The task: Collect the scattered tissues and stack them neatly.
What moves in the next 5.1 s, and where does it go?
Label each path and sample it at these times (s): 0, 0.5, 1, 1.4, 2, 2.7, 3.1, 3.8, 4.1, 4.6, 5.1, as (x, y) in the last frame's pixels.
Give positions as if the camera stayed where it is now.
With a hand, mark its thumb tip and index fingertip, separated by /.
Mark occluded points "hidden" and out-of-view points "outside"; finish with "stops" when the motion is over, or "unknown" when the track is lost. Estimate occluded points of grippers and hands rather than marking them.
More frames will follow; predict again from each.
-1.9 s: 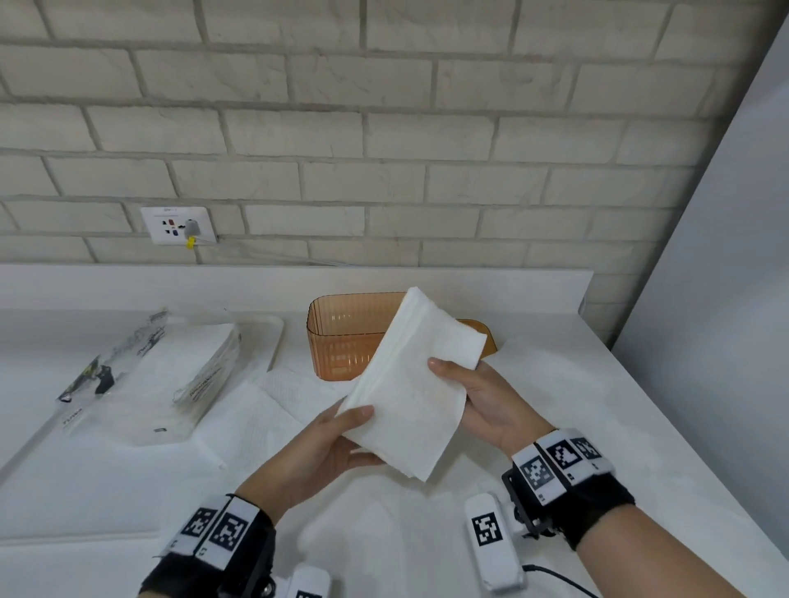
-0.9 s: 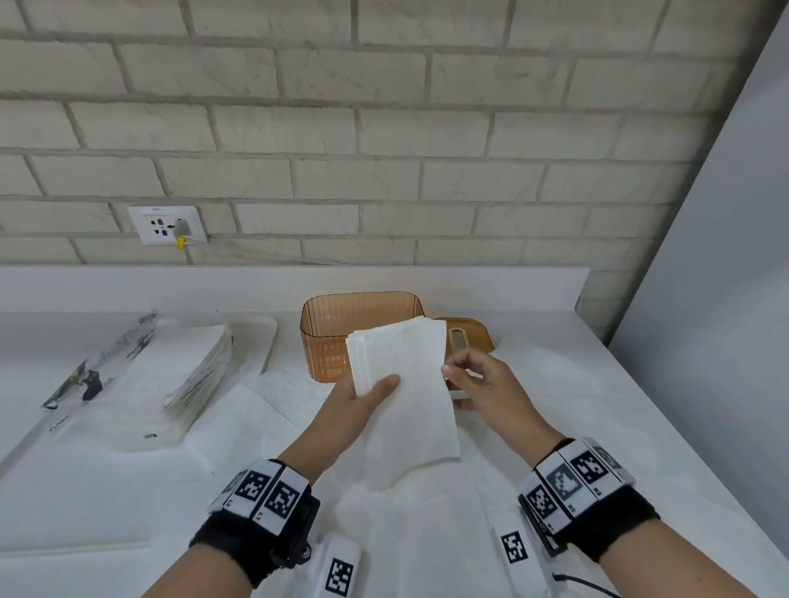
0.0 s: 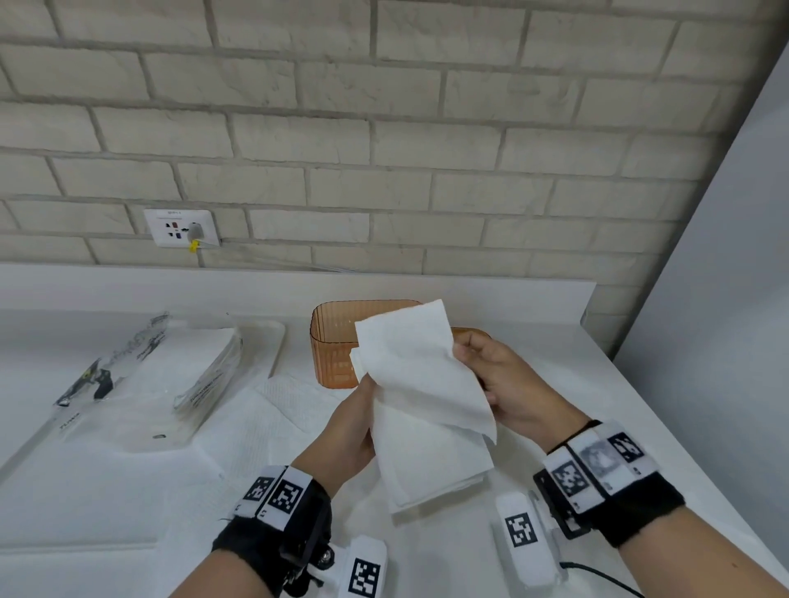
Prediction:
stack of white tissues: (423, 413) (425, 411) (421, 401) (419, 395) (402, 363) (423, 417) (420, 421) (434, 381) (430, 397) (408, 365) (421, 412)
left hand: (389, 357)/(407, 369) (390, 360)/(411, 373) (399, 354)/(400, 348) (427, 368)/(415, 343) (398, 347)/(398, 337) (407, 432)/(390, 406) (400, 428)/(398, 420) (431, 367)/(429, 363) (450, 397)/(435, 371) (395, 336)/(389, 324) (396, 414)/(392, 392)
right hand: (451, 344)/(445, 356) (450, 359)/(452, 372) (450, 345)/(452, 354) (432, 352)/(436, 350) (445, 391)/(432, 374) (464, 421)/(469, 401) (455, 427)/(458, 403) (449, 371)/(462, 321) (439, 395)/(441, 365) (455, 396)/(449, 373) (459, 402)/(459, 381)

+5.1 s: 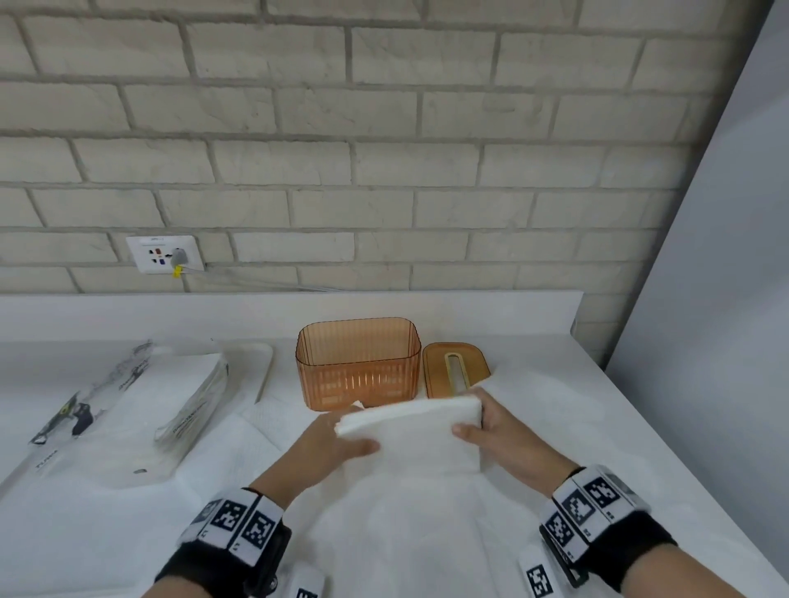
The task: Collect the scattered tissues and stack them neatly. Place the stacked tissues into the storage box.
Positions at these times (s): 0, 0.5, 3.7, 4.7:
stack of white tissues: (413, 432) (420, 419) (351, 376) (351, 376)
bunch of white tissues: hidden hidden (304, 516) (312, 540)
white tissue: hidden hidden (425, 454) (415, 438)
left hand: (383, 437)/(378, 415) (387, 412)/(383, 402) unknown

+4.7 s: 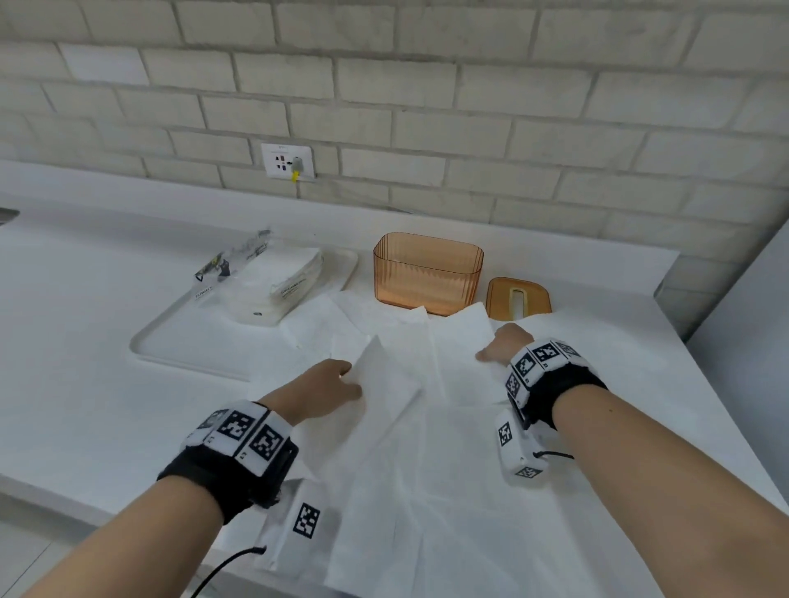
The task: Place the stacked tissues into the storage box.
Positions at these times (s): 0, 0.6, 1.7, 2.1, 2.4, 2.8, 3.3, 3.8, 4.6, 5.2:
bunch of white tissues: (367, 401) (364, 366) (392, 409) (389, 400) (345, 388) (334, 391) (451, 385) (503, 404) (549, 374) (531, 376)
white tissue: (466, 351) (471, 322) (426, 338) hidden hidden hidden hidden hidden hidden hidden
white tissue: hidden hidden hidden hidden (406, 346) (393, 332) hidden hidden hidden hidden
white tissue: hidden hidden hidden hidden hidden hidden hidden (625, 415) (577, 357) hidden
left hand: (359, 387)/(359, 388) (345, 346)/(358, 349) (355, 365)/(374, 366) (354, 355)/(372, 357) (303, 364)/(319, 360) (312, 363)/(326, 359) (446, 346)/(453, 343) (507, 367)/(513, 368) (541, 307)/(559, 316) (529, 331)/(532, 325)
right hand: (477, 357)/(494, 355) (494, 339)/(493, 346) (415, 314)/(428, 295) (378, 344)/(388, 362) (421, 340)/(443, 349) (403, 346)/(424, 340) (653, 332)/(664, 349) (633, 406)/(663, 408) (588, 308)/(605, 291) (687, 387)/(673, 391)

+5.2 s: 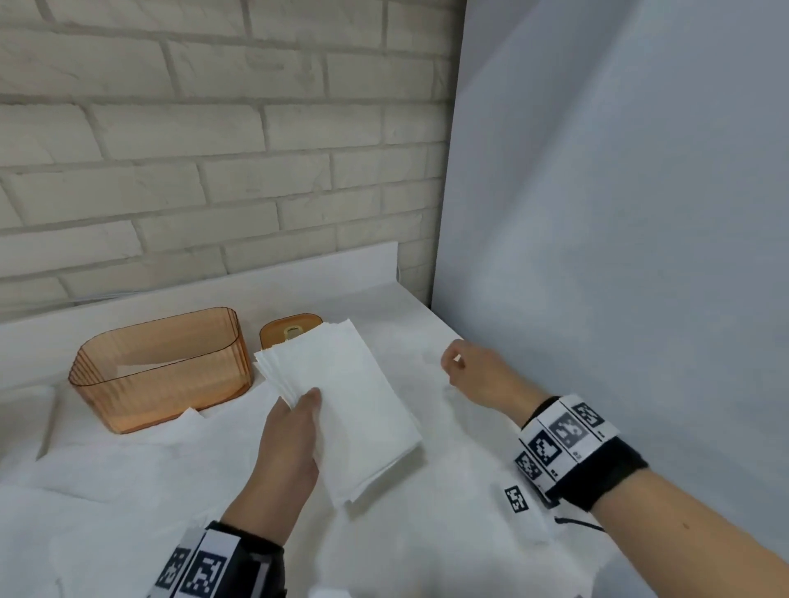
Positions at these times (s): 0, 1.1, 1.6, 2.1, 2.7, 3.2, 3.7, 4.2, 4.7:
bunch of white tissues: (343, 409) (298, 448) (273, 457) (254, 463) (266, 458) (278, 455) (318, 413) (279, 441) (185, 481)
white tissue: (475, 401) (491, 349) hidden hidden hidden hidden hidden hidden hidden
white tissue: hidden hidden (355, 452) (355, 452) (355, 452) (361, 402) (281, 410) hidden hidden
left hand: (317, 385)/(318, 374) (277, 429)/(282, 409) (249, 436)/(252, 419) (229, 444)/(233, 430) (238, 441)/(241, 428) (250, 439)/(256, 426) (265, 385)/(295, 376) (251, 418)/(254, 413) (161, 468)/(164, 467)
right hand: (450, 361)/(444, 369) (514, 336)/(520, 339) (451, 385)/(451, 388) (388, 420)/(392, 424) (393, 438)/(402, 407) (388, 356)/(414, 364) (326, 342)/(324, 360) (359, 355)/(373, 369) (346, 348)/(328, 350)

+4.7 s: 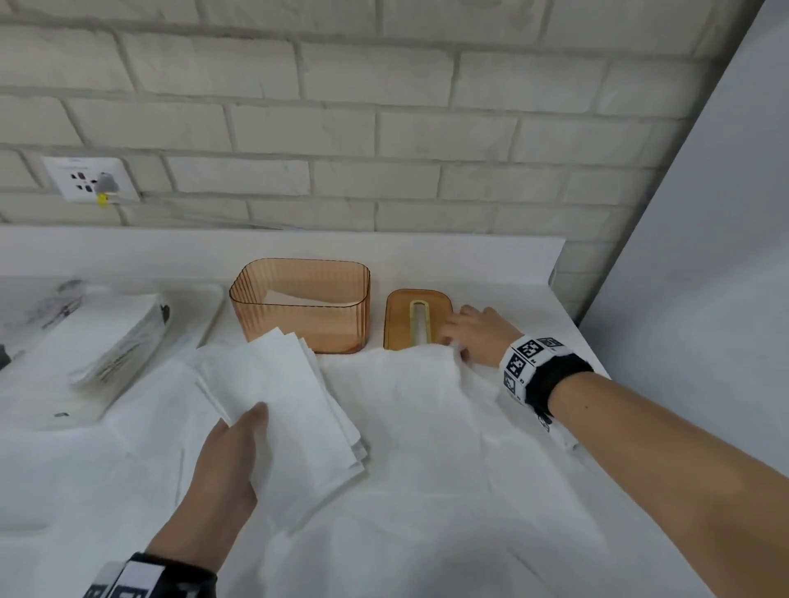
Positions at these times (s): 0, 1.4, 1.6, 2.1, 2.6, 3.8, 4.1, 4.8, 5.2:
bunch of white tissues: (284, 419) (179, 436) (183, 433) (211, 442) (224, 427) (51, 484) (27, 466) outside outside
white tissue: hidden (390, 430) (390, 430) (401, 423) (236, 413) hidden hidden hidden hidden
white tissue: hidden hidden hidden hidden hidden (313, 395) (236, 345) hidden hidden
white tissue: hidden hidden hidden hidden hidden hidden hidden (236, 478) (102, 453)
left hand: (268, 400)/(272, 398) (147, 418)/(161, 406) (154, 416)/(171, 404) (181, 423)/(196, 412) (139, 385)/(201, 368) (24, 478)/(45, 452) outside/(14, 436) outside outside
right hand: (465, 343)/(445, 338) (373, 416)/(378, 401) (391, 427)/(394, 389) (390, 385)/(403, 388) (244, 353)/(248, 354) (312, 393)/(326, 365) (221, 331)/(237, 312) (240, 459)/(266, 455) (81, 407)/(114, 397)

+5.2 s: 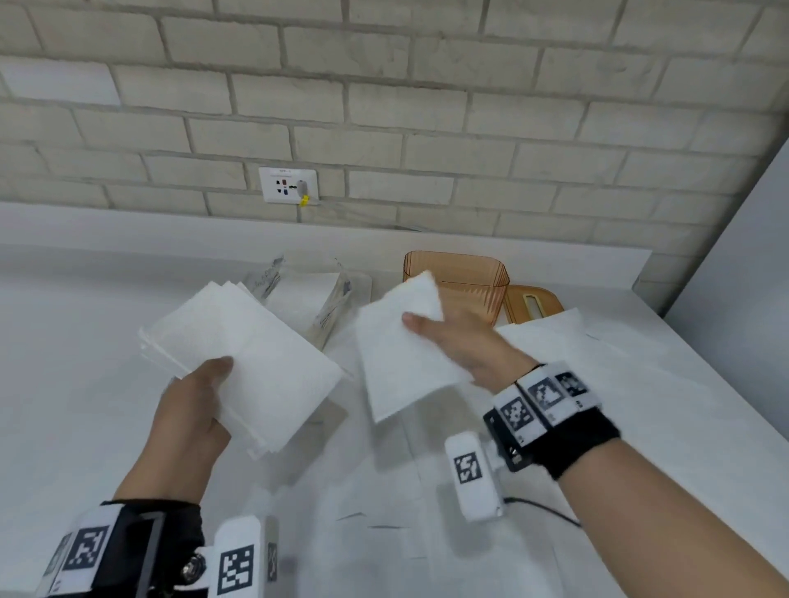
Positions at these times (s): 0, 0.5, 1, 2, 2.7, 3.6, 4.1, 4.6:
bunch of white tissues: (247, 364) (269, 392) (286, 403) (291, 369) (278, 357) (348, 368) (410, 373) (380, 372)
white tissue: hidden (370, 468) (390, 353) hidden hidden hidden hidden hidden
white tissue: hidden hidden hidden (380, 351) (380, 351) (543, 316) hidden hidden
white tissue: hidden hidden hidden hidden hidden hidden (575, 469) (588, 412)
left hand: (236, 358)/(236, 341) (253, 380)/(252, 362) (270, 392)/(271, 378) (273, 358)/(268, 339) (258, 345)/(254, 331) (337, 357)/(338, 348) (400, 357)/(397, 346) (374, 359)/(369, 351)
right hand: (403, 314)/(404, 316) (372, 423)/(406, 403) (388, 285)/(383, 288) (420, 345)/(436, 344) (370, 348)/(395, 343) (548, 296)/(536, 309) (559, 471)/(564, 441) (583, 383)/(575, 372)

